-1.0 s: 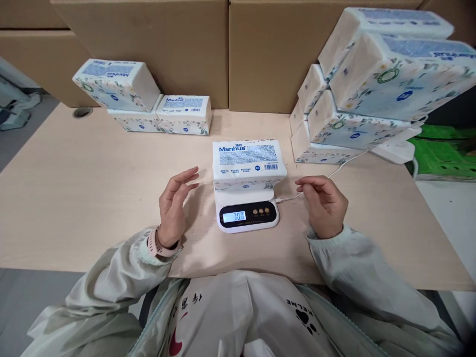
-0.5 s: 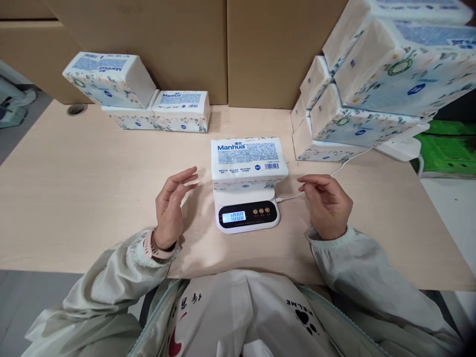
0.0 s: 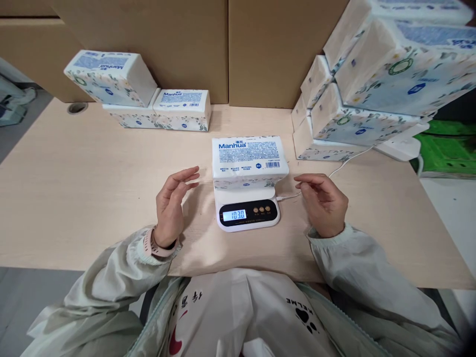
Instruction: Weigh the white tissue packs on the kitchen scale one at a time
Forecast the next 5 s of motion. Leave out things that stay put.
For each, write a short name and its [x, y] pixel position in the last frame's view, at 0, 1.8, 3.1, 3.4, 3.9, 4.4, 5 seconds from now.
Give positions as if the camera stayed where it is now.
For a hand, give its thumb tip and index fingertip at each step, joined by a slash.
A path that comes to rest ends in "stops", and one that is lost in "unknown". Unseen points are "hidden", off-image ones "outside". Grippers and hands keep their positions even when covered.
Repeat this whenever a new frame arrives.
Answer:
white Manhua tissue pack: [182, 109] [182, 109] [191, 111] [210, 110] [247, 164] stops
left hand: [187, 178]/[194, 171] [139, 101]/[141, 103] [157, 104]/[177, 105] [153, 133]/[187, 110] [185, 181]/[198, 162] [181, 176]/[193, 170] [193, 182]/[196, 177]
right hand: [302, 184]/[296, 179] [434, 42]/[389, 33] [203, 77]/[196, 99] [249, 119]/[239, 99] [300, 183]/[298, 162] [313, 187]/[313, 167] [297, 186]/[291, 176]

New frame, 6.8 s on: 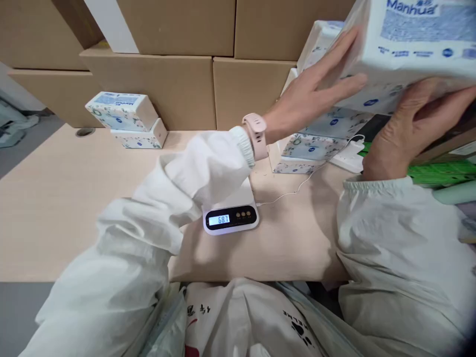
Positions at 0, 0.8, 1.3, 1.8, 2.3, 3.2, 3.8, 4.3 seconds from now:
white Manhua tissue pack: [416, 45] [353, 76] stops
white Manhua tissue pack: [122, 111] [122, 111] [137, 111] [156, 111] [229, 173] stops
left hand: [361, 70]/[386, 56] [215, 72]/[218, 54] unknown

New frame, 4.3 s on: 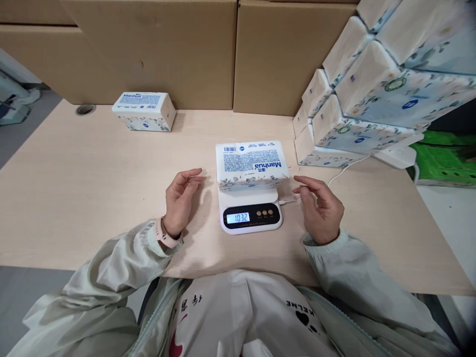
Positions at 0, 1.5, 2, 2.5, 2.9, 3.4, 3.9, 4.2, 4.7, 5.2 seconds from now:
white Manhua tissue pack: [251, 165] [424, 216] [432, 216] stops
white Manhua tissue pack: [144, 111] [144, 111] [144, 111] [173, 134] [208, 121] [255, 172] stops
right hand: [302, 189]/[296, 179] [443, 220]/outside [325, 178]/[325, 161] [199, 135]/[202, 146] [252, 136]/[233, 112] [316, 181]/[305, 168] [329, 181]/[320, 184] [325, 184]/[338, 165] [317, 189]/[327, 173] [316, 189]/[313, 180]

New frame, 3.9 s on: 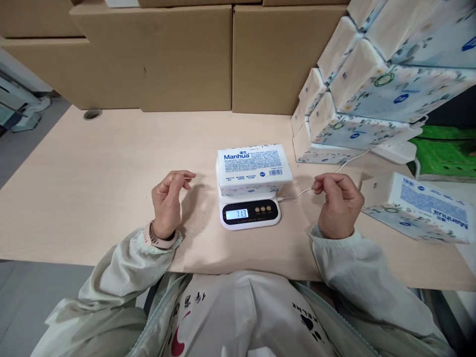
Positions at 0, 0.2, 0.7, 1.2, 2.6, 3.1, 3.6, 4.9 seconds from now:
white Manhua tissue pack: [428, 32] [428, 32] [428, 32] [428, 32] hidden [259, 156] [155, 113] [155, 113]
left hand: [182, 172]/[188, 191] [174, 173]/[191, 185] [168, 173]/[185, 192] [172, 176]/[190, 187] unknown
right hand: [324, 174]/[317, 179] [320, 178]/[333, 159] [312, 183]/[322, 167] [311, 183]/[309, 174] unknown

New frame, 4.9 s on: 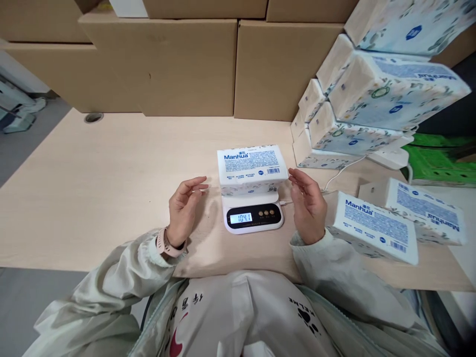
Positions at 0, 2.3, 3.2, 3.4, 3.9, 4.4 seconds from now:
white Manhua tissue pack: [373, 228] [344, 189] [258, 173] stops
left hand: [203, 188]/[204, 180] [315, 206]/[322, 185] [188, 178]/[195, 179] [194, 180]/[200, 182] [198, 181]/[201, 180] [199, 183]/[202, 182]
right hand: [292, 189]/[293, 170] [379, 216]/[389, 183] [333, 178]/[319, 172] [333, 179]/[319, 175] [319, 185]/[319, 181] [318, 185]/[316, 182]

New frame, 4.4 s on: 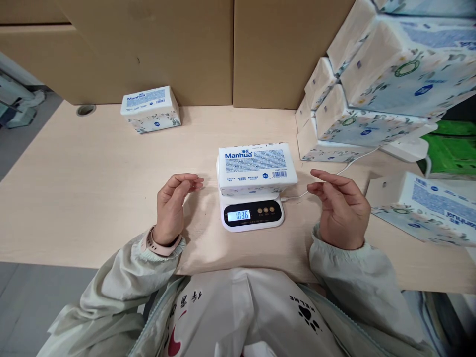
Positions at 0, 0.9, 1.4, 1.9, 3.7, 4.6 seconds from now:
white Manhua tissue pack: [427, 207] [427, 207] [427, 207] [427, 207] [426, 188] [251, 172]
white Manhua tissue pack: [257, 168] [257, 168] [257, 168] [229, 112] [177, 108] [177, 108]
left hand: [192, 180]/[196, 179] [193, 180]/[196, 179] [201, 183]/[202, 175] [225, 144]/[214, 110] [423, 240]/[405, 186] unknown
right hand: [323, 181]/[321, 177] [322, 181]/[318, 177] [318, 179]/[316, 171] [238, 132]/[241, 101] outside/[472, 191] [331, 191]/[351, 159]

